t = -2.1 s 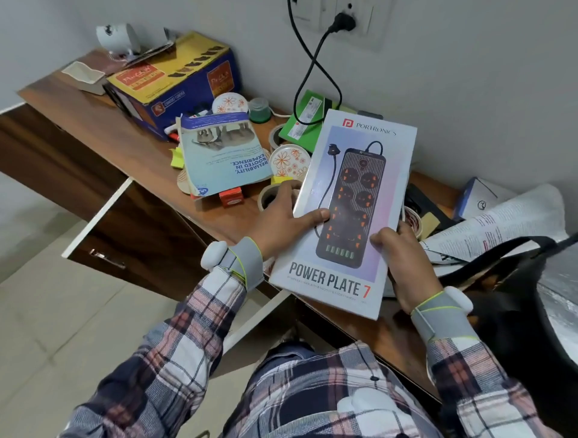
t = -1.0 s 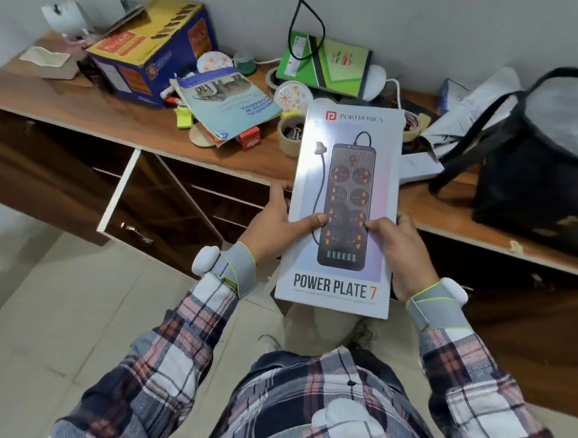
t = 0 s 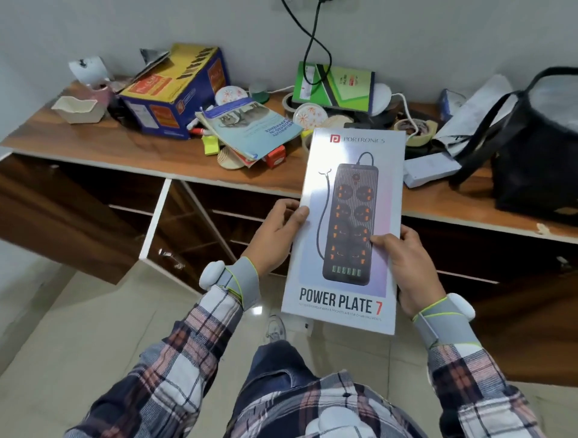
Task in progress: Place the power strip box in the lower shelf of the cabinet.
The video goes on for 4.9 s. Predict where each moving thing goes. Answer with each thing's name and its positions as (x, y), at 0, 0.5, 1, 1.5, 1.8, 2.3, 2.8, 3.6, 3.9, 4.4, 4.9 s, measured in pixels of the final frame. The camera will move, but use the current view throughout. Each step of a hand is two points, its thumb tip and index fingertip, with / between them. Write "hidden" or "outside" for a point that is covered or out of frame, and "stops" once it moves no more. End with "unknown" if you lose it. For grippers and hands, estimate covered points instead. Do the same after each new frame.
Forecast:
white Power Plate 7 power strip box: (348, 226) (327, 183) (330, 169) (329, 173) (331, 175) (330, 178) (323, 174) (319, 174) (338, 181) (385, 214) (486, 306)
small red board duster box: (275, 156) (275, 156) (275, 156) (283, 148) (279, 146) (274, 150) (271, 146) (312, 129) (338, 140) (402, 195) (496, 292)
left hand: (307, 207)/(304, 211) (287, 178)/(273, 158) (291, 157)/(281, 133) (291, 153)/(279, 134) (292, 164)/(287, 142) (289, 163)/(282, 143) (271, 166)/(270, 162) (295, 155)/(297, 124) (327, 147)/(328, 126) (374, 181)/(372, 159) (489, 298)/(452, 252)
right hand: (374, 234)/(384, 224) (346, 188)/(358, 183) (350, 177)/(362, 169) (348, 180)/(361, 171) (350, 181)/(363, 172) (349, 184)/(361, 175) (342, 181)/(354, 170) (331, 176)/(349, 169) (347, 187)/(368, 183) (404, 237)/(422, 235) (509, 344)/(527, 342)

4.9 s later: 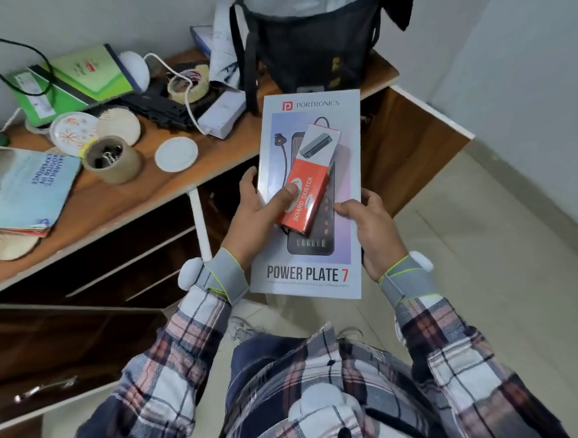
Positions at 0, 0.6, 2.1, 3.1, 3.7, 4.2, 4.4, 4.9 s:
white Power Plate 7 power strip box: (309, 194) (336, 215) (292, 257) (277, 248) (273, 238) (274, 228) (271, 224) (265, 217)
small red board duster box: (309, 179) (334, 202) (288, 249) (272, 240) (264, 231) (266, 222) (264, 220) (258, 213)
left hand: (297, 191)/(265, 170) (327, 205)/(301, 196) (285, 249)/(286, 256) (271, 240)/(271, 246) (264, 232)/(264, 238) (264, 223)/(264, 229) (263, 222)/(265, 231) (259, 224)/(259, 235)
right hand: (338, 208)/(350, 197) (357, 222)/(358, 217) (297, 267)/(307, 259) (283, 256)/(292, 250) (282, 245)/(289, 240) (284, 242)/(291, 240) (282, 241)/(288, 234) (273, 239)/(282, 230)

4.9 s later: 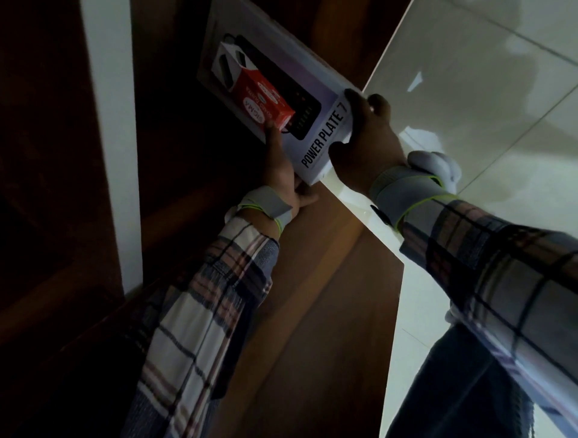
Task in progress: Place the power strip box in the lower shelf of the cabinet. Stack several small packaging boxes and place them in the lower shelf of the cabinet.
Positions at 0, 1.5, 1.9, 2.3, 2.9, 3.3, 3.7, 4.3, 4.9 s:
white Power Plate 7 power strip box: (275, 89) (261, 109) (261, 109) (261, 109) (261, 109) (261, 109) (261, 109) (261, 109) hidden
small red board duster box: (252, 87) (216, 107) (216, 107) (216, 107) (216, 107) hidden hidden hidden hidden
left hand: (271, 127)/(298, 143) (347, 125)/(345, 143) (370, 158)/(381, 176) (430, 232)/(442, 263) unknown
right hand: (338, 146)/(350, 89) (343, 156)/(340, 128) (367, 188)/(363, 175) (424, 269)/(439, 281) unknown

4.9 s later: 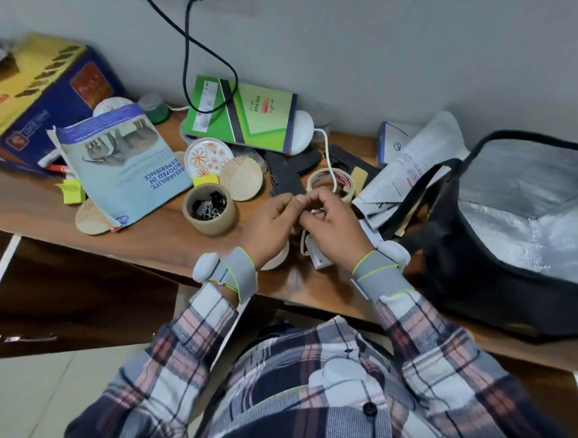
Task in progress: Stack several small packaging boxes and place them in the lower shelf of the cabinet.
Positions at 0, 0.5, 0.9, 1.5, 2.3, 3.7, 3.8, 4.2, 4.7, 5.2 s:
small white and blue coaster box: (397, 142) (397, 142) (397, 142) (397, 142) (401, 149) (399, 144) (398, 145) (400, 147) (387, 133) (370, 112)
left hand: (303, 195)/(294, 222) (279, 179)/(283, 182) (309, 172)/(315, 174) (380, 157)/(382, 152) (391, 172)/(397, 143) (390, 170)/(385, 146) (388, 169)/(385, 145) (385, 172)/(386, 149) (382, 164)/(370, 131) (371, 144)/(343, 113)
right hand: (299, 212)/(302, 207) (282, 191)/(281, 172) (310, 165)/(315, 141) (365, 171)/(381, 148) (375, 176)/(391, 159) (371, 179)/(384, 162) (370, 179)/(382, 162) (370, 179)/(382, 163) (363, 179)/(374, 162) (355, 164)/(362, 157)

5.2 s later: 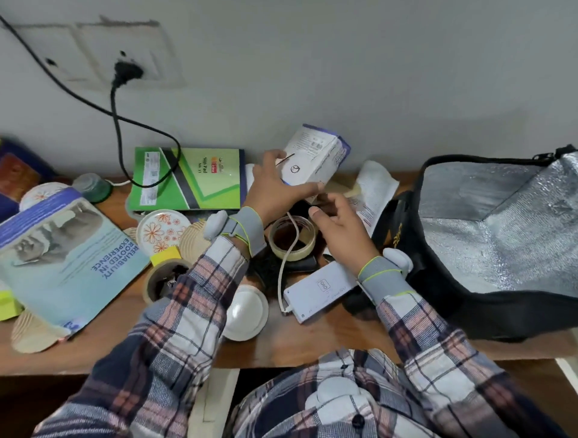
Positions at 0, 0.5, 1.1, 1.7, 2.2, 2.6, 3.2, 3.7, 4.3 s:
small white and blue coaster box: (312, 157) (274, 182) (268, 304) outside outside outside outside outside outside
left hand: (321, 187)/(288, 160) (281, 205)/(258, 190) (280, 334)/(257, 300) outside/(135, 410) outside outside outside outside outside
right hand: (311, 208)/(316, 198) (291, 227)/(313, 168) (268, 301)/(265, 245) outside/(115, 389) outside outside outside outside outside

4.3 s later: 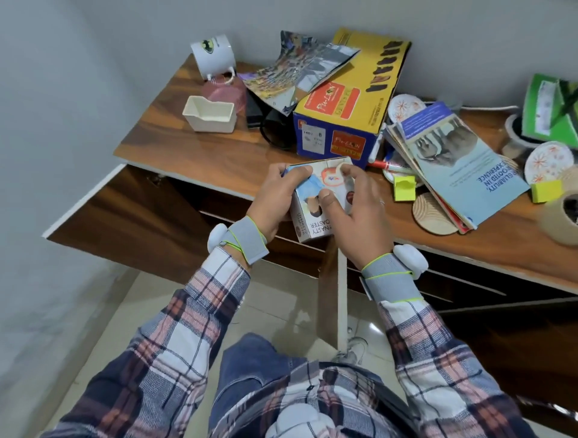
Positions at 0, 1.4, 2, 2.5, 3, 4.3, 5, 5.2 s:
small white and blue coaster box: (321, 197) (279, 84) (266, 58) (275, 58) (333, 55) (357, 56) (326, 64) (322, 66)
yellow and blue shoe box: (352, 95) (352, 95) (352, 95) (352, 95) (346, 102) (359, 99) (363, 110) (368, 109)
colourful collage-print magazine: (296, 70) (296, 70) (315, 72) (258, 111) (263, 82) stops
left hand: (310, 170)/(300, 171) (264, 58)/(276, 72) (250, 31)/(265, 48) (263, 33)/(278, 47) (318, 29)/(323, 52) (345, 39)/(345, 55) (312, 48)/(316, 58) (307, 48)/(321, 56)
right hand: (326, 189)/(344, 166) (318, 60)/(344, 53) (287, 75)/(302, 66) (269, 89)/(288, 72) (324, 64)/(344, 56) (383, 62)/(397, 75) (332, 74)/(371, 89) (316, 76)/(370, 103)

